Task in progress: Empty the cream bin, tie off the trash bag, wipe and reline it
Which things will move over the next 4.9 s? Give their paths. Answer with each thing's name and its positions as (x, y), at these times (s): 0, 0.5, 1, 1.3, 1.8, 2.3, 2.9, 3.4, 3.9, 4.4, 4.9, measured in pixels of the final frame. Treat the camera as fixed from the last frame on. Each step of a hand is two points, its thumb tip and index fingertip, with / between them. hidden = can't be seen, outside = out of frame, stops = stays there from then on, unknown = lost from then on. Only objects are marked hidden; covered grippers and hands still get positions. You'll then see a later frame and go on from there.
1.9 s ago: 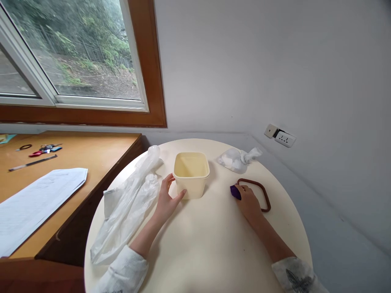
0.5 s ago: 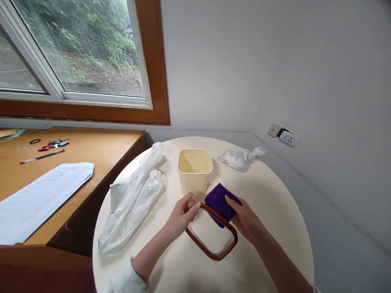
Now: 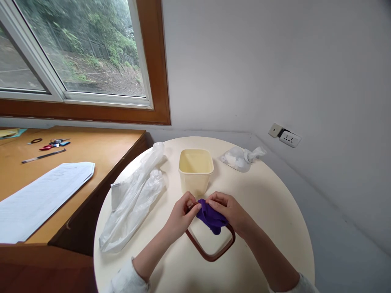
brown square bin ring: (211, 233) (207, 221) (205, 210) (200, 212) (194, 206) (195, 214) (195, 211) (180, 218) (181, 221) (190, 228) (226, 207)
purple cloth: (211, 216) (214, 219) (225, 217) (210, 219) (211, 218) (208, 218) (206, 220) (201, 233) (196, 242) (220, 221) (243, 207)
left hand: (200, 202)/(193, 208) (194, 202)/(189, 207) (181, 192)/(184, 202) (196, 196)/(192, 214) (173, 185)/(170, 205) (183, 190)/(179, 208) (182, 195)/(179, 213) (165, 194)/(159, 202) (165, 218)/(175, 195) (174, 220)/(184, 198) (191, 202)/(194, 195)
right hand: (211, 199)/(206, 204) (208, 203)/(201, 214) (226, 204)/(217, 213) (208, 206)/(197, 208) (215, 206)/(203, 208) (210, 207)/(200, 206) (205, 213)/(196, 207) (207, 230)/(195, 228) (203, 241)/(191, 238) (216, 205)/(220, 218) (239, 199)/(247, 210)

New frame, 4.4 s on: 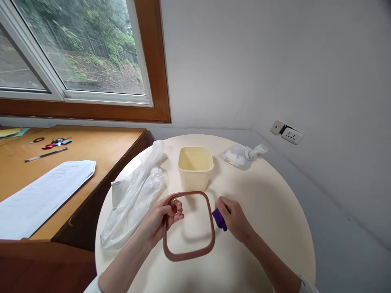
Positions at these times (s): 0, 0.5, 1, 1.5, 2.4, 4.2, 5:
brown square bin ring: (189, 225) (226, 205) (243, 196) (218, 212) (232, 200) stops
purple cloth: (219, 219) (245, 203) (259, 191) (233, 207) (247, 199) hidden (270, 209)
left hand: (174, 218)/(183, 196) (191, 199)/(193, 192) (191, 201)/(189, 211) (188, 200)/(185, 208) (186, 199)/(184, 208) (185, 199)/(183, 207) (151, 183)/(142, 175)
right hand: (216, 202)/(219, 215) (239, 196)/(247, 207) (254, 191)/(261, 199) (232, 204)/(240, 212) (244, 196)/(251, 203) unknown

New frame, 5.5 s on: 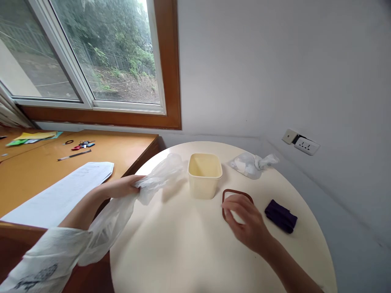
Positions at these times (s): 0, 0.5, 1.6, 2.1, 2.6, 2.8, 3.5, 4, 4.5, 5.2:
large white plastic bag: (133, 199) (137, 232) (182, 214) (239, 138) (232, 127) (215, 140) (216, 144) (220, 148) (213, 157) (209, 162)
cream plastic bin: (205, 175) (205, 175) (205, 175) (205, 175) (206, 182) stops
left hand: (140, 191)/(149, 190) (132, 225)/(148, 208) (181, 194)/(187, 197) (190, 169)/(192, 160) (200, 183)/(200, 185) (199, 182)/(198, 182) (205, 167)/(205, 170) (193, 156)/(189, 154) (169, 167)/(168, 160) (180, 148)/(181, 151)
right hand: (230, 211)/(223, 209) (186, 213)/(174, 191) (193, 241)/(193, 184) (237, 120)/(235, 112) (220, 132)/(219, 129) (207, 154)/(205, 149) (217, 152)/(213, 145) (230, 153)/(229, 143) (264, 154)/(265, 151) (239, 174)/(233, 180)

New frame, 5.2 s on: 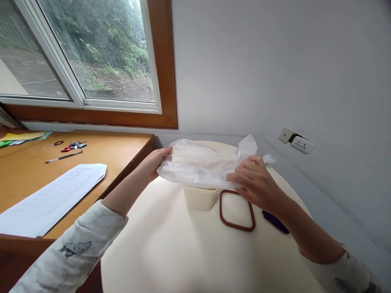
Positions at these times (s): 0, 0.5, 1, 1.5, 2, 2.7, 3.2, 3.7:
large white plastic bag: (205, 165) (199, 183) (199, 177) (199, 185) (200, 189) (197, 184) (192, 176) (201, 195)
left hand: (174, 150)/(176, 153) (162, 158)/(165, 157) (172, 159)/(173, 164) (178, 184)/(177, 187) (166, 206)/(171, 188) (187, 169)/(185, 167) (176, 165)/(174, 163) (188, 178)/(187, 177)
right hand: (237, 178)/(230, 184) (236, 221)/(236, 221) (220, 162)/(219, 155) (218, 171)/(214, 177) (233, 172)/(232, 165) (222, 195)/(210, 193) (219, 196)/(211, 196) (194, 180)/(192, 180)

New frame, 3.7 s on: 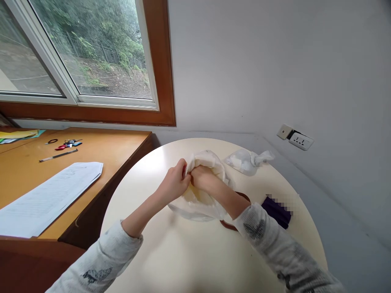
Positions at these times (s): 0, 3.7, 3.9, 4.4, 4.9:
cream plastic bin: (199, 186) (203, 184) (203, 183) (204, 184) (196, 177)
left hand: (186, 176)/(184, 174) (189, 178)/(186, 174) (188, 178)/(185, 173) (191, 180)/(188, 175) (182, 171)/(178, 163)
right hand: (192, 177)/(190, 177) (194, 189)/(196, 185) (195, 188)/(194, 185) (197, 195)/(186, 173) (194, 175)/(194, 182)

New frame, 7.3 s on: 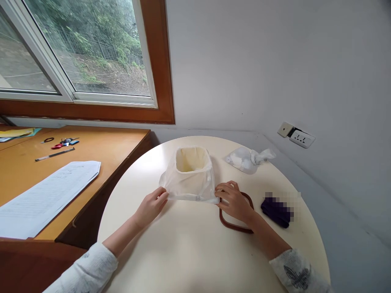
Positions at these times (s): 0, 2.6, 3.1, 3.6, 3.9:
brown square bin ring: (236, 212) (236, 212) (243, 216) (262, 214) (238, 168)
large white plastic bag: (190, 177) (193, 184) (196, 185) stops
left hand: (165, 197)/(167, 202) (175, 173)/(176, 173) (175, 178)/(177, 169) (187, 179)/(189, 178) (186, 174)/(189, 171)

